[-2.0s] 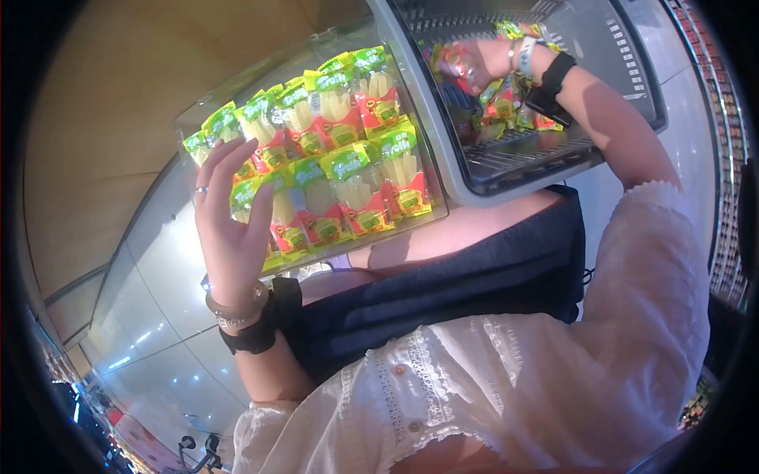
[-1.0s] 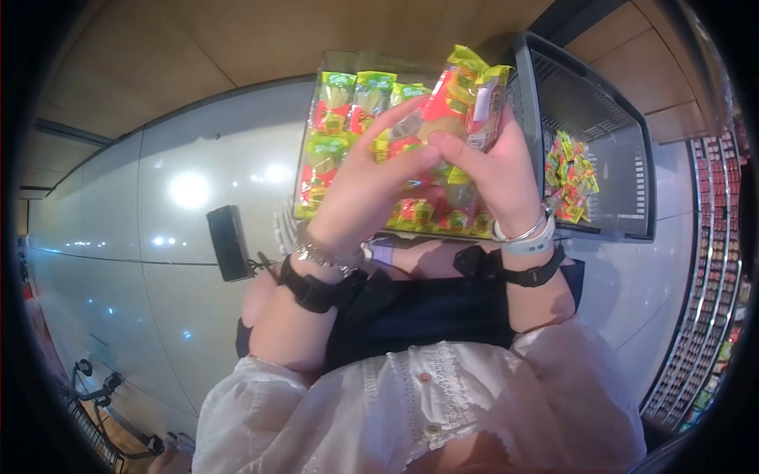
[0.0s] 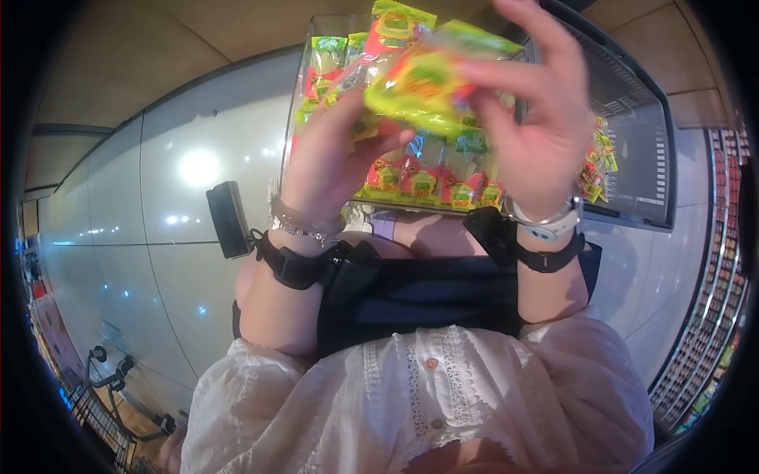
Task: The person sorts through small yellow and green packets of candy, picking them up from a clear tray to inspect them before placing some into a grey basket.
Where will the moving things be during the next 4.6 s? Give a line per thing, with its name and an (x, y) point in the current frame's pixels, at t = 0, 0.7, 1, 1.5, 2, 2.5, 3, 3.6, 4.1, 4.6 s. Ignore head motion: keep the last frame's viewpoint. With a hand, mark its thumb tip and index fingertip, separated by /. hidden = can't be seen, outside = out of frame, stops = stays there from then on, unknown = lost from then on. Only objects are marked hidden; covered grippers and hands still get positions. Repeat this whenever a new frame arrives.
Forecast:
bunch of yellow-green candy packets: (362, 71) (382, 86) (365, 84) (392, 96) (408, 126) (396, 112) (389, 94) (380, 91) (418, 139) (398, 99)
yellow-green Trolli candy packet: (433, 81) (504, 54) (513, 89) (499, 96) stops
yellow-green Trolli candy packet: (397, 30) (391, 51) (372, 48) (406, 62) (496, 85) (444, 111) (520, 132) (498, 174) stops
yellow-green Trolli candy packet: hidden hidden hidden hidden hidden hidden hidden hidden (461, 110) (487, 104)
yellow-green Trolli candy packet: hidden hidden hidden hidden hidden hidden hidden hidden (407, 110) (380, 77)
left hand: (366, 92)/(383, 79) (390, 98)/(371, 65) (371, 91)/(359, 60) (380, 98)/(373, 69) (440, 144)/(435, 97) (410, 116)/(392, 81) (403, 106)/(397, 67) (383, 95)/(376, 65) (429, 138)/(429, 93) (382, 97)/(394, 80)
right hand: (481, 82)/(481, 53) (512, 49)/(542, 13) (532, 80)/(535, 63) (516, 65)/(526, 32) (513, 89)/(517, 48) (450, 87)/(474, 65) (540, 120)/(547, 106) (528, 148)/(518, 142) (487, 106)/(487, 94) (513, 82)/(503, 67)

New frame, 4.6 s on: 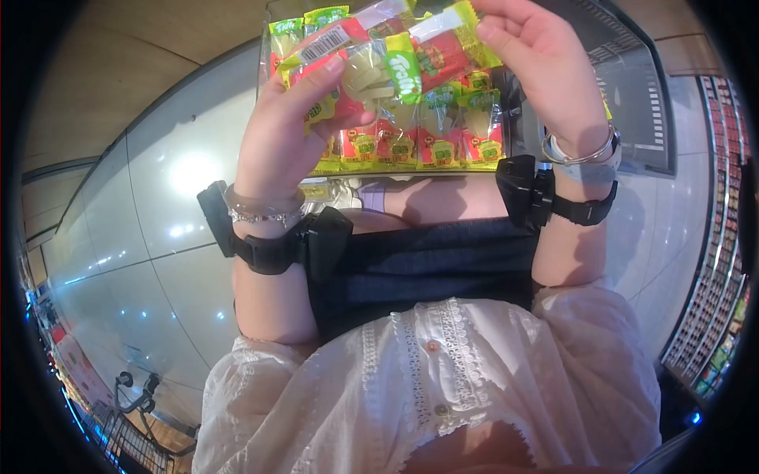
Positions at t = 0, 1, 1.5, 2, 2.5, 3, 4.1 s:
bunch of yellow-green candy packets: (350, 62) (263, 45) (248, 49) (287, 54) (288, 50) (290, 40) (277, 44)
yellow-green Trolli candy packet: (445, 50) (404, 40) (407, 35) (408, 40) stops
yellow-green Trolli candy packet: (326, 44) (236, 39) (218, 47) (279, 20) outside outside outside
left hand: (330, 62)/(344, 44) (232, 53)/(253, 34) (215, 56)/(233, 37) (246, 59)/(275, 22) (238, 58)/(238, 30) (243, 64)/(251, 27) (243, 58)/(233, 40)
right hand: (470, 22)/(458, 9) (416, 20)/outside (416, 26)/(420, 3) outside outside outside (428, 18)/outside

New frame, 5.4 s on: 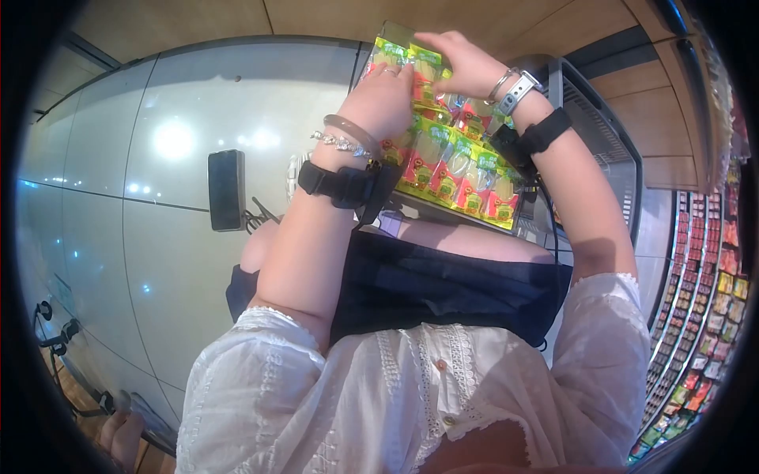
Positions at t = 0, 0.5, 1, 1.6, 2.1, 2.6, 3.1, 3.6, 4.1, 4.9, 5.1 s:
bunch of yellow-green candy packets: hidden hidden hidden (591, 179) (557, 164) (545, 164) (583, 155) (590, 178) (479, 150) (372, 76) (372, 78)
yellow-green Trolli candy packet: hidden hidden hidden hidden hidden hidden hidden (640, 152) (544, 121) (524, 137) (507, 136)
left hand: (404, 98)/(407, 70) (393, 105)/(393, 82) (406, 83)/(411, 57) (432, 69)/(443, 55) (421, 64)/(430, 58) (426, 65)/(435, 58) (433, 61)/(444, 55) (540, 178)/(535, 142) (517, 130)/(522, 119) (389, 37)/(402, 31) unknown
right hand: (433, 87)/(417, 36) (422, 100)/(412, 45) (608, 292)/(608, 295) (635, 169)/(632, 158) (550, 170)/(567, 158) (538, 174)/(551, 160) (579, 166)/(580, 153) (613, 171)/(619, 129) (553, 119)/(546, 103) (541, 117)/(526, 100) (535, 109)/(508, 91)

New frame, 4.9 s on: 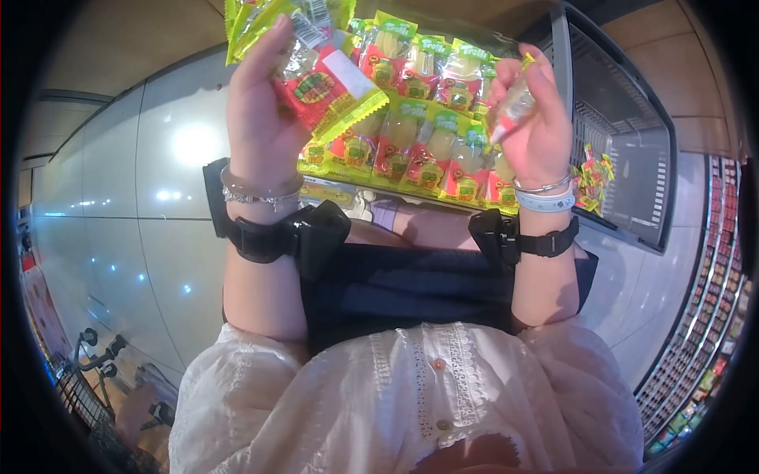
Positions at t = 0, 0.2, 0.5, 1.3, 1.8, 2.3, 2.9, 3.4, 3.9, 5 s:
bunch of yellow-green candy packets: (311, 65) (312, 67) (313, 70) (304, 61) (319, 63) (382, 124) (350, 93) (329, 81) (334, 86) (372, 110)
yellow-green Trolli candy packet: (514, 104) (488, 105) (461, 103) (469, 82) (453, 74) (453, 74) (453, 74) hidden hidden hidden
yellow-green Trolli candy packet: hidden hidden hidden hidden hidden (448, 62) (508, 57) (477, 70) (472, 72) (507, 115)
right hand: (530, 75)/(510, 54) (517, 64)/(481, 46) (480, 76)/(471, 64) (489, 46)/(477, 43) (438, 28)/(452, 6) (471, 90)/(461, 77) (560, 71)/(555, 62) (489, 78)/(496, 73) (480, 83)/(485, 59) (539, 60)/(525, 51)

